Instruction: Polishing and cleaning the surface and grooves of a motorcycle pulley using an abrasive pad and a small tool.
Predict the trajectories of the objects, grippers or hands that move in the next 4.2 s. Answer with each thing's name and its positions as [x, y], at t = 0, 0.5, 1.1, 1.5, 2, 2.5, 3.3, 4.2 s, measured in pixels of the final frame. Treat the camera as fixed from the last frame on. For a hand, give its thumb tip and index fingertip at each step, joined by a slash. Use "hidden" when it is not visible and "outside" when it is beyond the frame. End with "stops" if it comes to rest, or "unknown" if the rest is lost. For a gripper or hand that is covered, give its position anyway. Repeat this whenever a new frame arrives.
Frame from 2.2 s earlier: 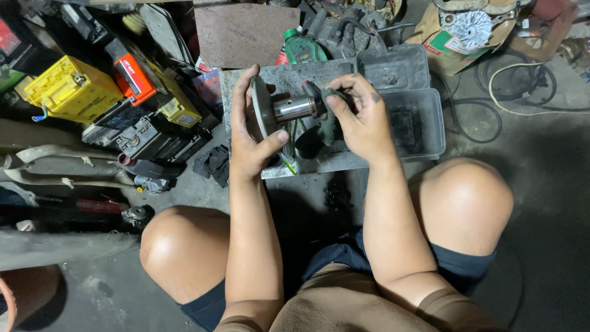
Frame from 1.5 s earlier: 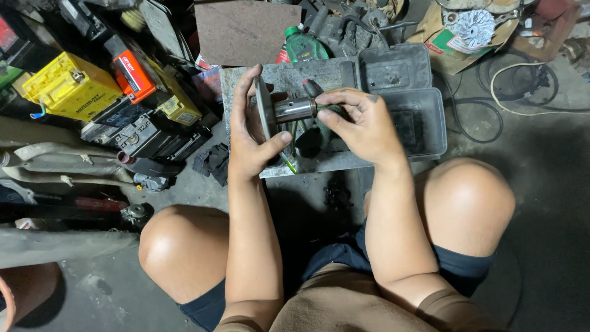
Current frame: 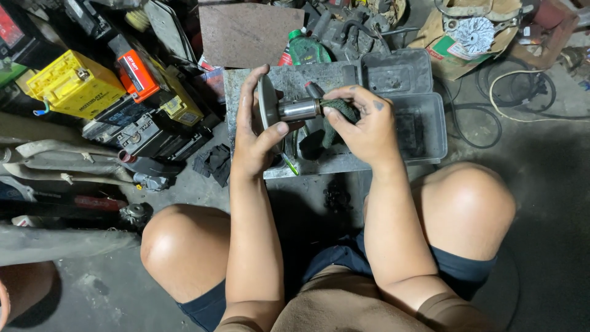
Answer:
metal pulley disc with shaft: [278, 111] [279, 114] [277, 111] [273, 110] [275, 110] [274, 110] [271, 107] [260, 105]
dark green abrasive pad: [336, 116] [335, 122] [335, 120] [337, 113] [332, 120] [334, 117] [336, 105] [316, 100]
left hand: [286, 127]/[261, 70] [295, 141]/[263, 68] [281, 127]/[260, 68] [283, 129]/[258, 68] [286, 133]/[258, 66] [277, 131]/[262, 69] [277, 128]/[253, 66] [268, 127]/[241, 66]
right hand: [327, 111]/[326, 98] [325, 124]/[324, 109] [325, 115]/[318, 106] [329, 108]/[328, 93] [324, 112]/[328, 92] [320, 126]/[319, 108] [334, 107]/[329, 87] [315, 104]/[315, 91]

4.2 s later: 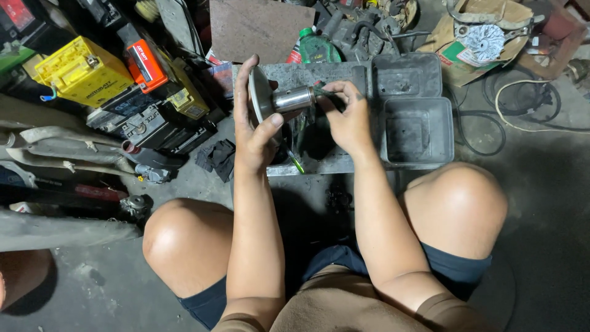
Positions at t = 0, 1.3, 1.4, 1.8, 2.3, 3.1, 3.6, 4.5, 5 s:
metal pulley disc with shaft: [272, 101] [287, 120] [298, 124] [308, 135] [296, 122] [286, 103] [281, 96] [275, 103] [281, 108]
dark green abrasive pad: [324, 100] [333, 92] [333, 91] [323, 104] [322, 104] [315, 131] [298, 128] [316, 129] [315, 130]
left hand: [280, 124]/[255, 62] [265, 121]/[286, 66] [292, 139]/[306, 83] [307, 146]/[310, 107] [277, 127]/[300, 85] [271, 99]/[265, 67] [261, 101]/[264, 63] [232, 102]/[254, 69] [249, 106]/[276, 67]
right hand: [324, 104]/[325, 91] [327, 97]/[341, 76] [329, 104]/[340, 88] [319, 106]/[320, 95] [317, 114]/[322, 105] [305, 134]/[304, 124] [285, 132]/[282, 122] [309, 121]/[310, 116] [309, 114]/[305, 109]

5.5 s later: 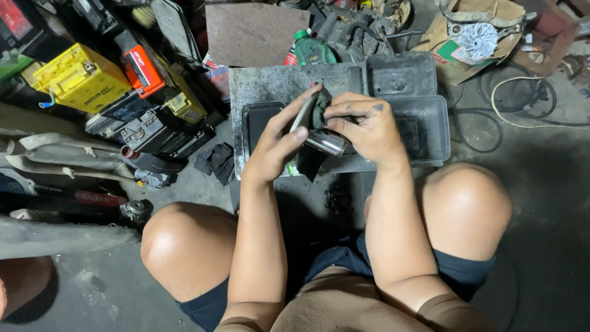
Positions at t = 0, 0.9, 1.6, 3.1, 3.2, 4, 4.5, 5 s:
metal pulley disc with shaft: [308, 135] [305, 127] [290, 98] [283, 106] [281, 106] [281, 105] [284, 105] [279, 104]
dark green abrasive pad: [322, 113] [317, 104] [314, 143] [322, 113] [321, 111] [321, 107] [338, 99] [320, 93]
left hand: [307, 135]/[317, 94] [307, 131]/[302, 81] [300, 108]/[272, 59] [290, 122]/[270, 68] [287, 122]/[271, 70] [296, 119]/[271, 68] [290, 115]/[269, 66] [283, 112]/[263, 66]
right hand: [323, 122]/[324, 116] [319, 107]/[320, 100] [308, 139]/[311, 129] [320, 114]/[325, 93] [315, 120]/[322, 93] [320, 114]/[326, 98] [349, 95]/[344, 82] [331, 112]/[333, 100]

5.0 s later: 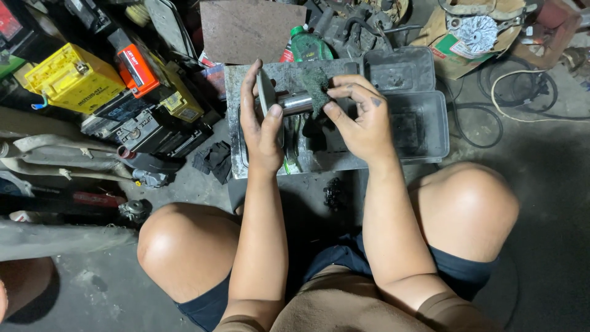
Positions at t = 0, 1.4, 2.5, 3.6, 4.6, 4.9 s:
metal pulley disc with shaft: [274, 102] [279, 104] [272, 107] [264, 107] [268, 110] [274, 115]
dark green abrasive pad: [316, 90] [327, 103] [321, 124] [317, 127] [322, 114] [326, 129]
left hand: [278, 111]/[258, 65] [281, 113]/[265, 65] [275, 118]/[255, 64] [265, 121]/[248, 66] [249, 98]/[253, 65] [248, 100]/[268, 72]
right hand: [327, 109]/[330, 98] [313, 124]/[339, 113] [321, 110]/[322, 95] [326, 113]/[313, 101] [319, 104]/[314, 95] [322, 106]/[312, 97]

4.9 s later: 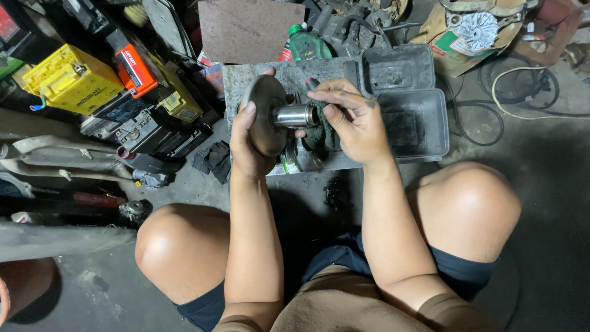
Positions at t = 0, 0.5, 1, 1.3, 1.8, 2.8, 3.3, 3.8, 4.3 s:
metal pulley disc with shaft: [273, 115] [276, 114] [259, 104] [266, 103] [286, 116] [308, 134] [272, 108] [267, 104] [270, 114]
dark green abrasive pad: [325, 129] [303, 133] [288, 141] [298, 138] [304, 144] [322, 101] [304, 136] [303, 140] [304, 141]
left hand: [246, 100]/[266, 71] [250, 102]/[261, 71] [243, 110]/[231, 70] [256, 115]/[238, 70] [281, 131]/[281, 68] [305, 148]/[306, 84] [251, 110]/[244, 68] [267, 118]/[239, 75] [236, 129]/[246, 63]
right hand: [321, 106]/[311, 97] [297, 115]/[296, 108] [270, 139]/[267, 131] [276, 139]/[279, 130] [314, 122]/[309, 102] [321, 101]/[323, 95] [297, 125]/[300, 119] [289, 142]/[289, 133] [289, 119]/[295, 111]

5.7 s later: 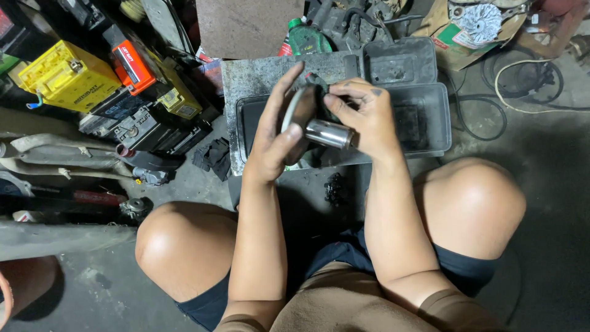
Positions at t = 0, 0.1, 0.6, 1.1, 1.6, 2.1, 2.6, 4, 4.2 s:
metal pulley disc with shaft: [304, 127] [300, 120] [258, 102] [276, 91] [299, 113] [297, 109] [304, 110] [286, 98] [276, 97]
dark green abrasive pad: [319, 89] [319, 95] [293, 127] [306, 110] [333, 98] [315, 79] [326, 74] [319, 96] [309, 89]
left hand: [299, 131]/[298, 68] [291, 119]/[294, 65] [232, 101]/[228, 75] [226, 95]/[240, 79] [254, 83]/[283, 92] [296, 111]/[283, 93] [313, 119]/[289, 92] [275, 117]/[270, 84] [257, 114]/[257, 78]
right hand: [325, 100]/[328, 92] [319, 101]/[321, 93] [288, 137]/[285, 121] [302, 107]/[303, 91] [329, 92]/[329, 83] [318, 91]/[313, 75] [336, 79]/[327, 66] [313, 100]/[310, 91] [308, 98]/[311, 88]

